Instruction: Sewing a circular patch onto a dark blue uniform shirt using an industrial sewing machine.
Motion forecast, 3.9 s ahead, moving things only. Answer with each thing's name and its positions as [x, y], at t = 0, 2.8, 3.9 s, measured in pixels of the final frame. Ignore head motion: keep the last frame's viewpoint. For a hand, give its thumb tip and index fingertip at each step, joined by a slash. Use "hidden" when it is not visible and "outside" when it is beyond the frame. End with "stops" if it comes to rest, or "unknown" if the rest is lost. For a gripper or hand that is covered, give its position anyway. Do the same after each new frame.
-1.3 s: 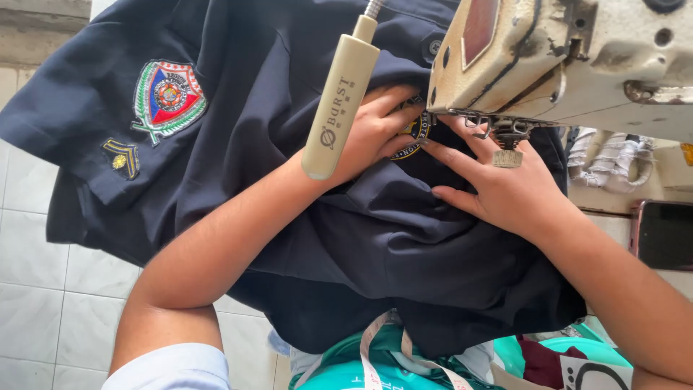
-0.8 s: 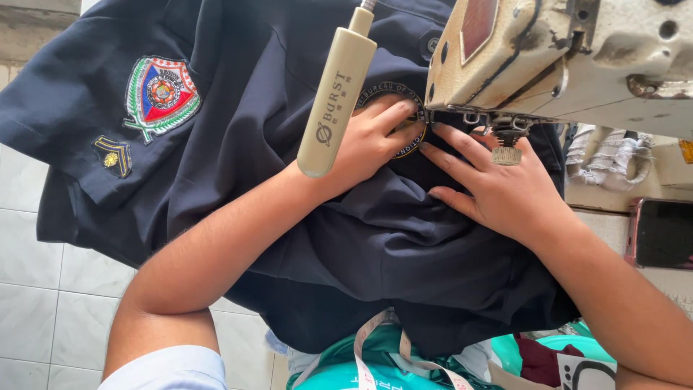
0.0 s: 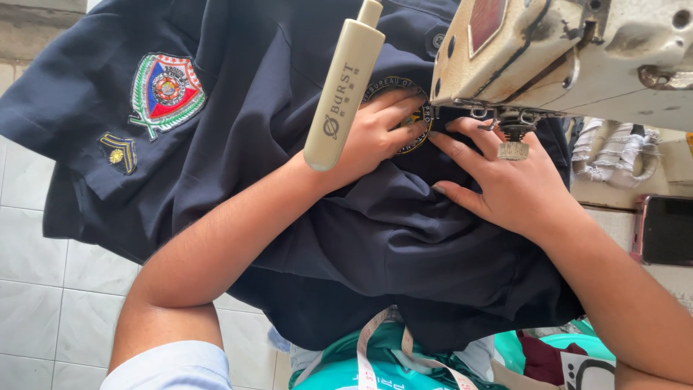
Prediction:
dark blue uniform shirt with patches: [310, 160] [357, 199] [357, 199]
left hand: [416, 132]/[421, 124] [357, 166]/[362, 157] [363, 203]/[362, 205]
right hand: [441, 182]/[437, 131] [671, 310]/[623, 292] [459, 216]/[469, 219]

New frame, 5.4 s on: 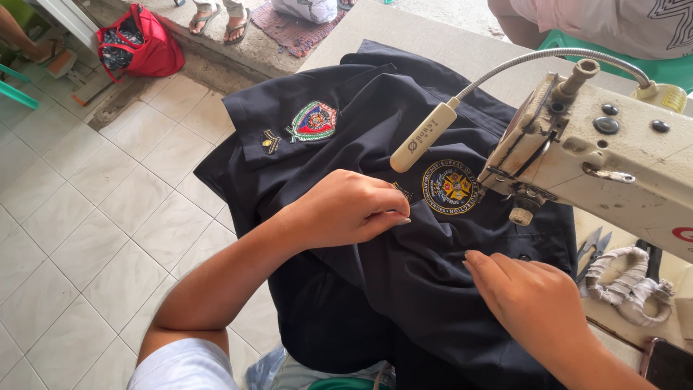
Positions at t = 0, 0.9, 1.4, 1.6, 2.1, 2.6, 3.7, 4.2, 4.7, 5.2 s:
dark blue uniform shirt with patches: [404, 220] [404, 220] [404, 220] [404, 220] [404, 220] [404, 220] [404, 220] [397, 212] [397, 211] [379, 209]
left hand: [401, 214]/[398, 219] [398, 219]/[393, 222] [373, 304]/[388, 302] [381, 303]/[387, 300] [382, 283]/[391, 283] [393, 268]/[400, 270] [246, 204]/[255, 199] [409, 188]/[421, 180] [413, 207]/[420, 177] [240, 248]/[225, 238]
right hand: [474, 263]/[480, 264] [469, 259]/[474, 261] [470, 269]/[468, 265] [473, 270]/[470, 266] [471, 264]/[468, 261] [475, 260]/[472, 256] [444, 237]/[437, 219] [444, 241]/[449, 213] [437, 255]/[449, 217] [436, 254]/[451, 210]

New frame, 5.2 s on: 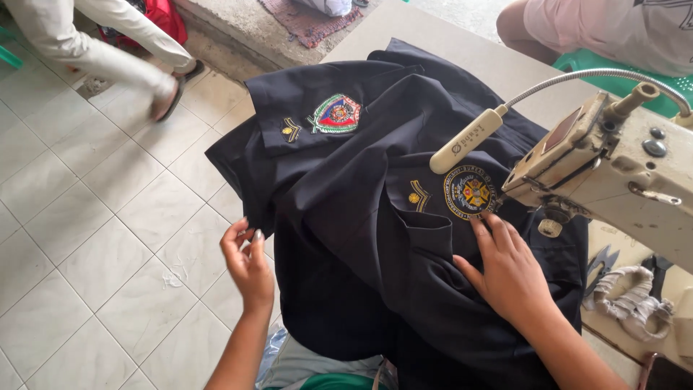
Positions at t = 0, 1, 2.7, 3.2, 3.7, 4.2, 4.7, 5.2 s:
dark blue uniform shirt with patches: [409, 208] [409, 208] [405, 196] [403, 193] [406, 200] [409, 204] [407, 207] [400, 206]
left hand: [261, 235]/[247, 223] [336, 229]/[337, 224] [483, 205]/[489, 203] [483, 206]/[490, 204] [474, 208]/[488, 211] [471, 212]/[480, 198] stops

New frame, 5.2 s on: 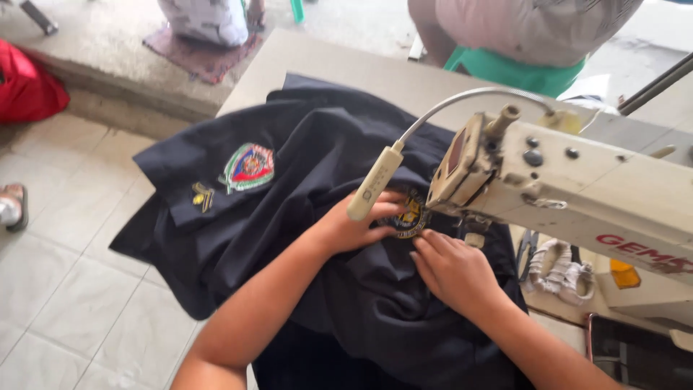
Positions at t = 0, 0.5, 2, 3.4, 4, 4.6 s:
dark blue uniform shirt with patches: [336, 238] [337, 236] [340, 228] [352, 219] [345, 219] [339, 232]
left hand: [397, 229]/[406, 208] [394, 224]/[404, 202] [389, 209]/[397, 198] [381, 203]/[398, 199] [379, 206]/[405, 200] [391, 220]/[403, 202]
right hand: [414, 252]/[416, 239] [406, 255]/[409, 235] [403, 254]/[398, 229] [405, 254]/[390, 228] [413, 260]/[398, 229] [400, 275]/[413, 229]

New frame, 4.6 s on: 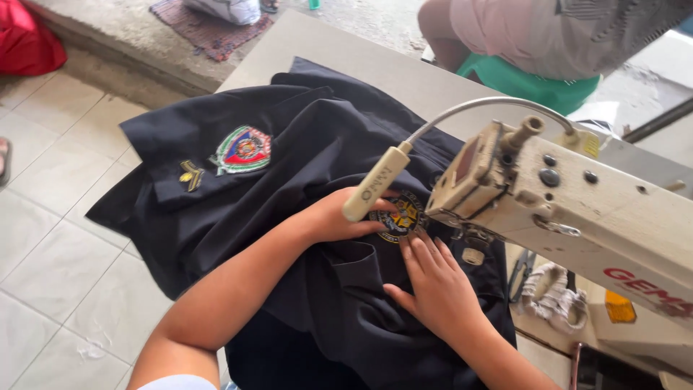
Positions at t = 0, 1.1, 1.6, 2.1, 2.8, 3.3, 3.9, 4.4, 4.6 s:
dark blue uniform shirt with patches: [325, 233] [329, 218] [329, 215] [331, 225] [336, 226] stops
left hand: [382, 227]/[396, 209] [386, 217]/[402, 205] [382, 209]/[399, 203] [381, 210]/[396, 208] [375, 206]/[397, 208] [370, 207]/[397, 209] [385, 222]/[396, 209] stops

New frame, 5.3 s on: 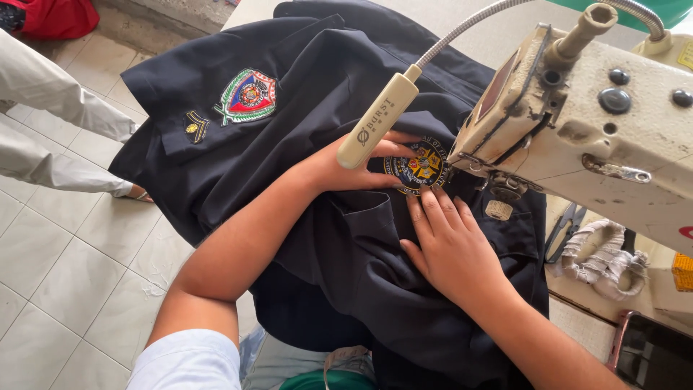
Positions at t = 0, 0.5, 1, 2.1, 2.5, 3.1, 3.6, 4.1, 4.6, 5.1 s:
dark blue uniform shirt with patches: [346, 186] [346, 187] [347, 188] [346, 187] [347, 189] [346, 189] [346, 189] [339, 177] [334, 177] [332, 174]
left hand: [405, 187]/[418, 153] [405, 186]/[418, 152] [399, 163]/[421, 153] [405, 179]/[419, 152] [405, 180]/[417, 153] [405, 180]/[418, 154] [404, 179]/[417, 153] [400, 171]/[415, 153] [430, 179]/[440, 162] [428, 178]/[436, 160]
right hand: [403, 242]/[410, 196] [402, 242]/[410, 195] [403, 243]/[415, 195] [402, 243]/[413, 195] [404, 243]/[414, 196] [404, 244]/[414, 196] [404, 243]/[414, 197] [399, 237]/[411, 188] [397, 235]/[412, 191] [399, 235]/[431, 183]

